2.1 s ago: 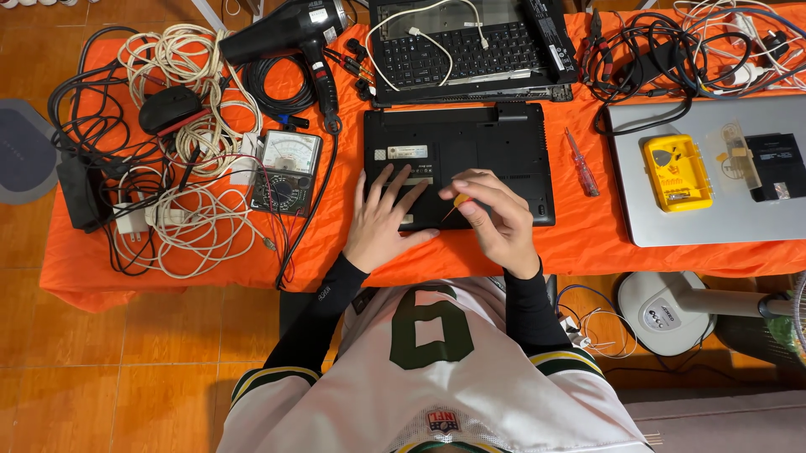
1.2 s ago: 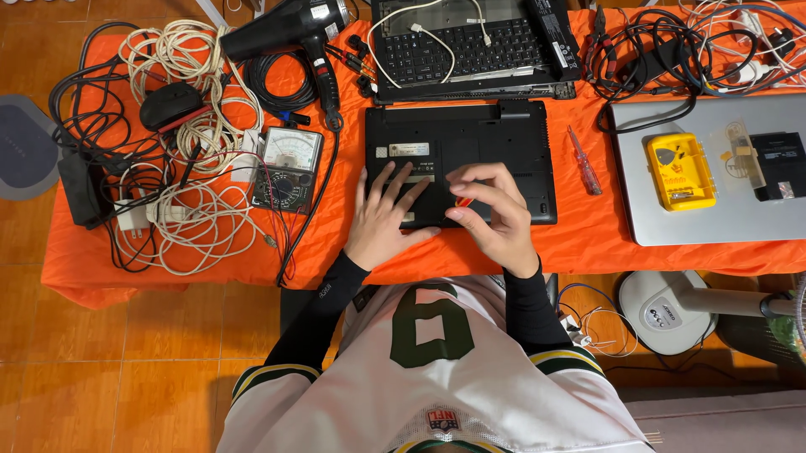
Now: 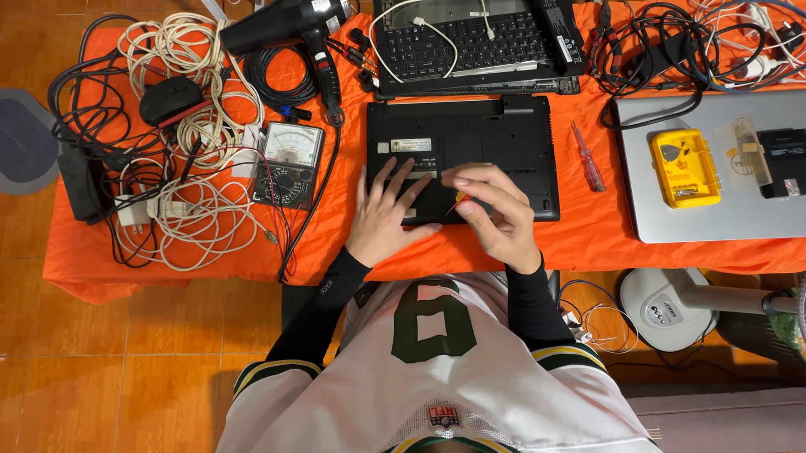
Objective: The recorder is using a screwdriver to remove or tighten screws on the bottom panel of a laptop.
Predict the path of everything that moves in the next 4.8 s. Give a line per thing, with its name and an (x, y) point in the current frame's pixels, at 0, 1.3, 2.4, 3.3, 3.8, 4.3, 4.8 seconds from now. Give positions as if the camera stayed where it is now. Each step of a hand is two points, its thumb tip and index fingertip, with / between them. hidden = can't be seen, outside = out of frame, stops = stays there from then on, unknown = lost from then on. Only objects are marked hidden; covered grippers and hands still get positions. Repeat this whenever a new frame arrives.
right hand: (459, 203)/(454, 183) (447, 216)/(453, 198) (450, 213)/(457, 189) (454, 207)/(455, 187) (452, 202)/(457, 189) (448, 206)/(455, 191) (454, 208)/(453, 188)

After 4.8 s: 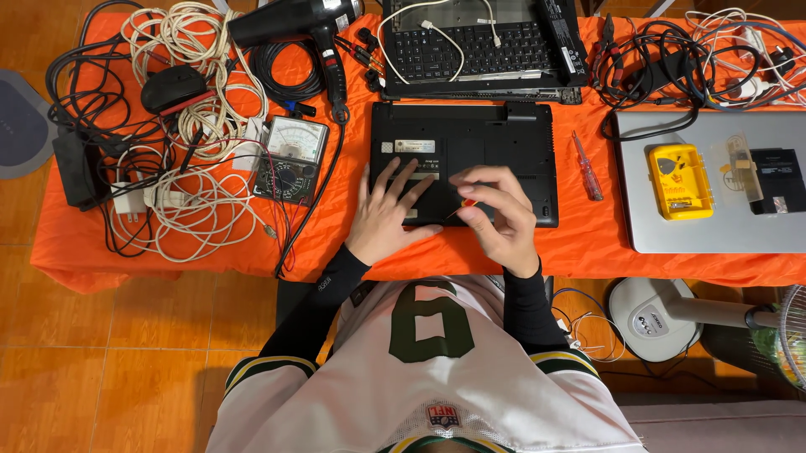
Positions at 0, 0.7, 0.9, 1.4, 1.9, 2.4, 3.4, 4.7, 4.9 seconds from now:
yellow-handled screwdriver with red cap: (465, 205) (468, 204) (468, 202) (473, 192) (477, 187) (505, 203) (499, 288) hidden hidden
left hand: (439, 233)/(430, 178) (440, 232)/(432, 179) (440, 233)/(433, 178) outside/(329, 433) (278, 449)/(306, 418) (229, 406)/(278, 388) (487, 131)/(489, 108) (483, 145)/(477, 128) (479, 150)/(477, 133)
right hand: (460, 208)/(460, 188) (458, 211)/(463, 192) (461, 208)/(467, 194) (468, 195)/(468, 172) (463, 192)/(473, 168) (519, 210)/(525, 191) (519, 314)/(480, 328) (558, 285)/(512, 288) (558, 297)/(512, 293)

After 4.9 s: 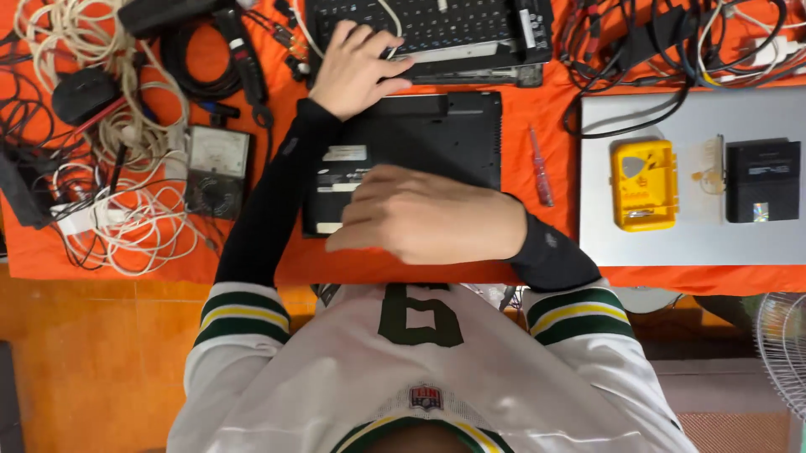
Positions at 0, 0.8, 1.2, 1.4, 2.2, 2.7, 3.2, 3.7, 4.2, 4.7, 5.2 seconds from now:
yellow-handled screwdriver with red cap: hidden (357, 230) (354, 235) (350, 241) (360, 242) (361, 243) (378, 222) (357, 246) hidden hidden hidden
left hand: (403, 85)/(404, 65) (410, 161)/(423, 101) (411, 178)/(427, 107) (413, 151)/(417, 103) (411, 115)/(395, 112) (411, 108)/(395, 105) (416, 162)/(399, 135) (403, 183)/(409, 114) (395, 182)/(410, 114) (400, 178)/(414, 114) (400, 175)/(415, 113)
right hand: (383, 249)/(332, 247) (365, 245)/(334, 224) (362, 246)/(331, 226) (360, 248)/(326, 232) (368, 249)/(333, 231) (368, 249)/(335, 229) (384, 236)/(363, 223) (368, 259)/(340, 248) (358, 265)/(313, 267) (356, 271)/(319, 268) (345, 281)/(315, 268)

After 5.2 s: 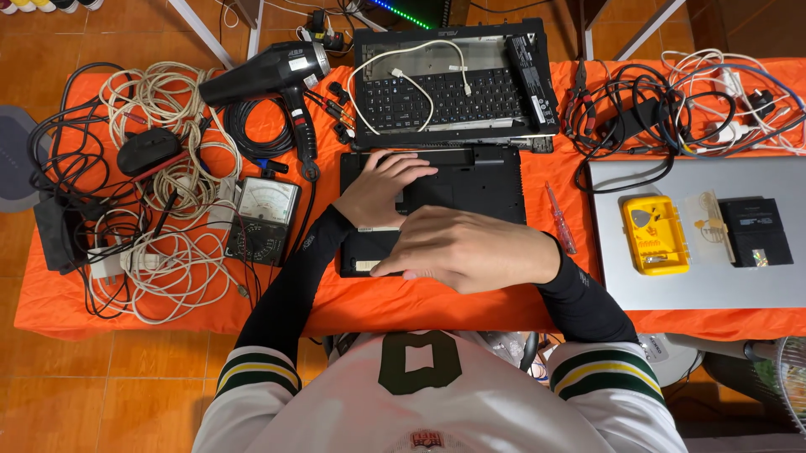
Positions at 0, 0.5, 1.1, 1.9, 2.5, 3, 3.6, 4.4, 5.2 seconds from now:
yellow-handled screwdriver with red cap: hidden (405, 256) (425, 240) (435, 235) (434, 219) (428, 226) (423, 233) (424, 230) (428, 243)
right hand: (408, 286)/(380, 275) (408, 271)/(389, 257) (419, 245)/(420, 222) (428, 229)/(429, 211) (430, 220)/(430, 192) (421, 233)/(422, 198) (416, 242)/(413, 205) (416, 245)/(416, 204) (421, 260)/(419, 231)

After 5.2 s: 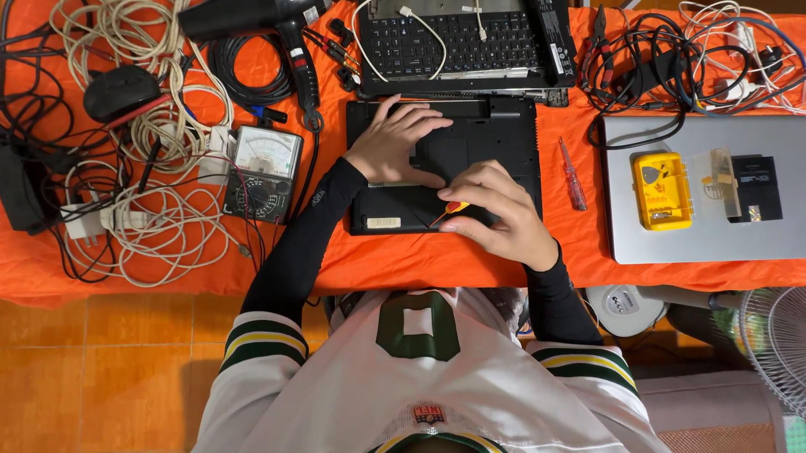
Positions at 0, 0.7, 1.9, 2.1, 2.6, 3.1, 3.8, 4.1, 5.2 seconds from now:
yellow-handled screwdriver with red cap: (452, 209) (451, 208) (448, 207) (450, 207) (448, 212) (449, 213) (440, 227) (446, 225) (462, 219)
right hand: (443, 227)/(444, 196) (450, 217)/(443, 187) (439, 216)/(440, 188) (441, 215)/(443, 188) (444, 218)/(441, 189) (445, 220)/(443, 195) (437, 233)/(435, 213) (439, 243)/(434, 223) (458, 222)/(461, 196)

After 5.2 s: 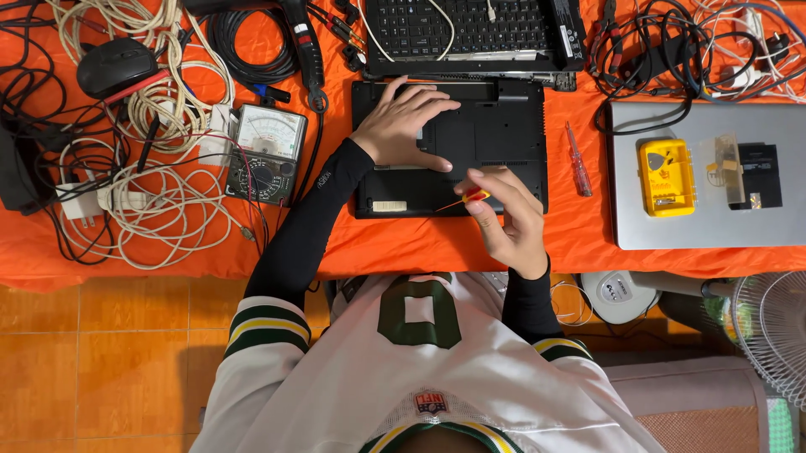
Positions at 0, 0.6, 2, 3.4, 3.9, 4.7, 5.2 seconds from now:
yellow-handled screwdriver with red cap: (470, 198) (481, 184) hidden (693, 213) (586, 177) (570, 189) (580, 167)
left hand: (448, 176)/(453, 105) (445, 164)/(418, 128) (424, 175)/(429, 114) unknown
right hand: (465, 201)/(470, 174) (473, 190)/(491, 155) (791, 219)/outside (733, 227)/(709, 220) (703, 194)/(693, 198) (650, 176)/(658, 183) (619, 156)/(631, 146)

